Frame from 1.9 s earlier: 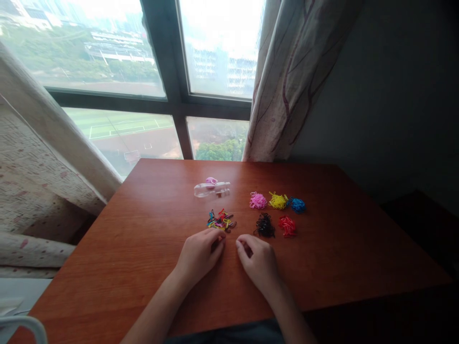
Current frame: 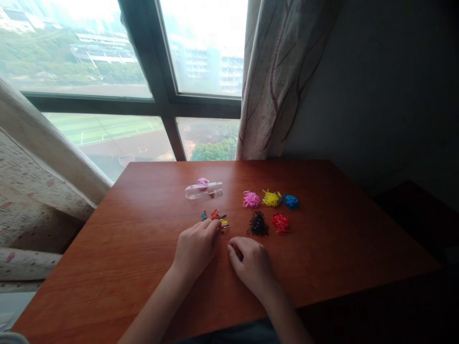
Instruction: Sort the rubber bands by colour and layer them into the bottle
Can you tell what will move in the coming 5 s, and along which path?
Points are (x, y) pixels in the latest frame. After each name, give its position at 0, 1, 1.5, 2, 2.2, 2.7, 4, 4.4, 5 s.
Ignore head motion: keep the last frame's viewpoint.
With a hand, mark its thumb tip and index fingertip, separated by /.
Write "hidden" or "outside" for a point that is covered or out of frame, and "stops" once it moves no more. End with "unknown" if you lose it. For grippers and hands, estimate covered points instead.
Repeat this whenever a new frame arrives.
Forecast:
yellow rubber band: (224, 223) (219, 226) (219, 228) (233, 219) (244, 211) (266, 196) hidden hidden hidden
black rubber band: hidden hidden hidden hidden hidden hidden hidden (229, 224) (256, 220)
left hand: (218, 229)/(218, 230) (214, 229)/(214, 230) (215, 230)/(215, 231) (229, 222)/(228, 222) (249, 205)/(250, 206) (262, 199)/(263, 198) (225, 225)/(223, 227) (226, 222)/(227, 223) (251, 225)/(255, 224)
right hand: (233, 247)/(230, 253) (231, 242)/(227, 236) (226, 232)/(223, 231) (231, 250)/(226, 254) (231, 252)/(225, 254) (231, 252)/(228, 258) (233, 247)/(228, 252) (233, 247)/(226, 248) (235, 255)/(229, 258)

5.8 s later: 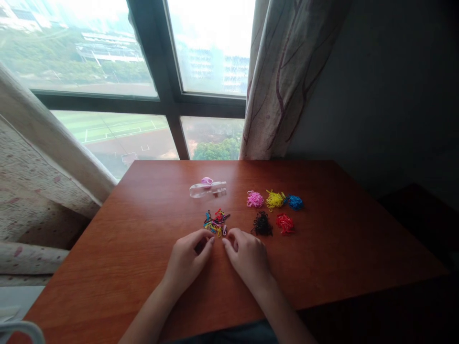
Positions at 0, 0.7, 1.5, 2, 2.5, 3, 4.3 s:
pink rubber band: (225, 230) (231, 224) (258, 201) hidden hidden hidden hidden
black rubber band: hidden (225, 232) (225, 232) (225, 232) (225, 232) (225, 229) (253, 234)
right hand: (228, 241)/(229, 242) (238, 229)/(236, 231) (262, 202)/(260, 203) (253, 209)/(253, 214) (233, 239)/(228, 231) (231, 234)/(225, 226) (258, 241)/(254, 240)

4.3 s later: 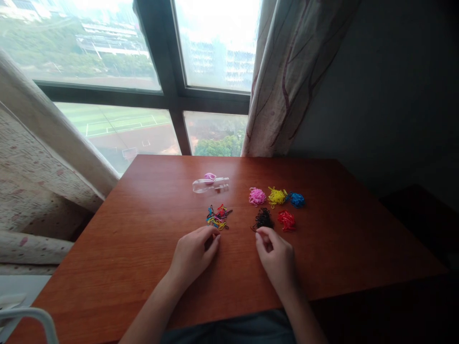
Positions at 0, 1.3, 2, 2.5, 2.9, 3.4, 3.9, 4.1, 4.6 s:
yellow rubber band: hidden (221, 225) (224, 226) (222, 230) (229, 223) (276, 195) hidden hidden hidden
left hand: (217, 238)/(218, 239) (216, 235)/(218, 231) (219, 231)/(219, 232) (219, 233)/(220, 234) (225, 227)/(225, 227) (271, 199)/(272, 200) (227, 226)/(229, 227) (216, 233)/(219, 228) (218, 235)/(218, 233)
right hand: (259, 236)/(256, 235) (239, 243)/(234, 245) (240, 243)/(233, 246) (240, 244)/(233, 245) (239, 244)/(234, 247) (239, 243)/(234, 246) (241, 244)/(236, 245) (240, 243)/(234, 245) (232, 231)/(234, 231)

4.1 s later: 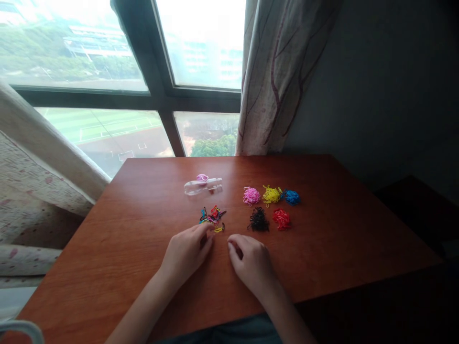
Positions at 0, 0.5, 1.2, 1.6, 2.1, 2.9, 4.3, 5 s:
black rubber band: (223, 226) (222, 226) (260, 222) hidden hidden hidden hidden hidden
yellow rubber band: (219, 230) (219, 230) (219, 230) (219, 230) (222, 230) (267, 191) hidden hidden
yellow rubber band: hidden hidden hidden hidden hidden hidden (213, 227) (274, 192)
left hand: (209, 236)/(212, 230) (210, 238)/(212, 236) (210, 238)/(212, 235) (210, 238)/(213, 234) (216, 233)/(216, 235) (263, 192)/(262, 191) (211, 244)/(215, 242) (211, 244)/(214, 245)
right hand: (234, 245)/(228, 248) (226, 233)/(227, 233) (265, 225)/(262, 224) (265, 230)/(261, 227) (249, 245)/(242, 243) (248, 245)/(240, 244) (219, 228)/(217, 230) (277, 192)/(277, 193)

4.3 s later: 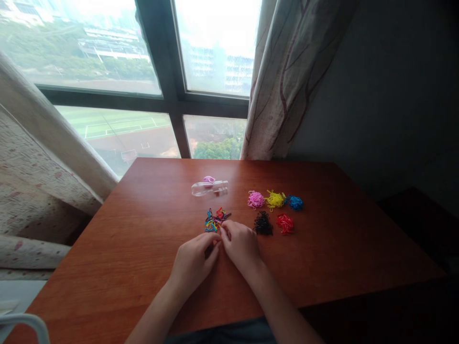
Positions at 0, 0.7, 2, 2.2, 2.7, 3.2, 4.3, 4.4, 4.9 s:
yellow rubber band: (219, 227) (280, 197) hidden hidden hidden hidden hidden hidden hidden
black rubber band: (228, 215) (228, 215) hidden hidden (243, 214) (262, 219) hidden hidden hidden
left hand: (217, 244)/(221, 243) (217, 244)/(219, 246) (229, 216)/(228, 217) (229, 213)/(228, 217) (243, 214)/(242, 216) (259, 220)/(262, 218) (217, 243)/(220, 245) stops
right hand: (224, 229)/(222, 231) (283, 197)/(282, 198) (241, 248)/(235, 249) (242, 247)/(235, 250) (242, 247)/(235, 249) (241, 246)/(236, 248) (232, 238)/(228, 240) (229, 234)/(226, 232) (226, 229)/(223, 229)

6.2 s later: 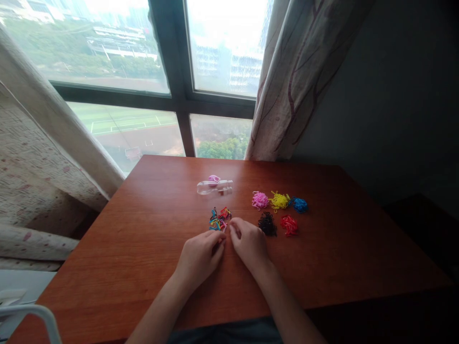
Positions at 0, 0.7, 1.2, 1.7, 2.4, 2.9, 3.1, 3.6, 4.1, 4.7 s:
pink rubber band: (229, 224) (230, 231) (232, 231) (234, 231) (253, 202) hidden hidden hidden hidden hidden
black rubber band: (231, 223) (231, 227) (231, 231) (235, 234) (234, 233) (234, 232) (234, 232) (231, 234) (264, 227) hidden
left hand: (221, 242)/(225, 243) (222, 241)/(225, 243) (225, 240)/(225, 240) (231, 234)/(228, 238) (250, 206)/(249, 206) (244, 205)/(244, 206) (230, 227)/(231, 228) (224, 246)/(227, 247) stops
right hand: (234, 227)/(229, 226) (235, 229)/(230, 227) (239, 236)/(232, 232) (241, 243)/(234, 239) (242, 243)/(234, 240) (242, 243)/(234, 240) (241, 242)/(234, 236) (239, 234)/(236, 236) (265, 233)/(261, 234) (276, 222)/(273, 222)

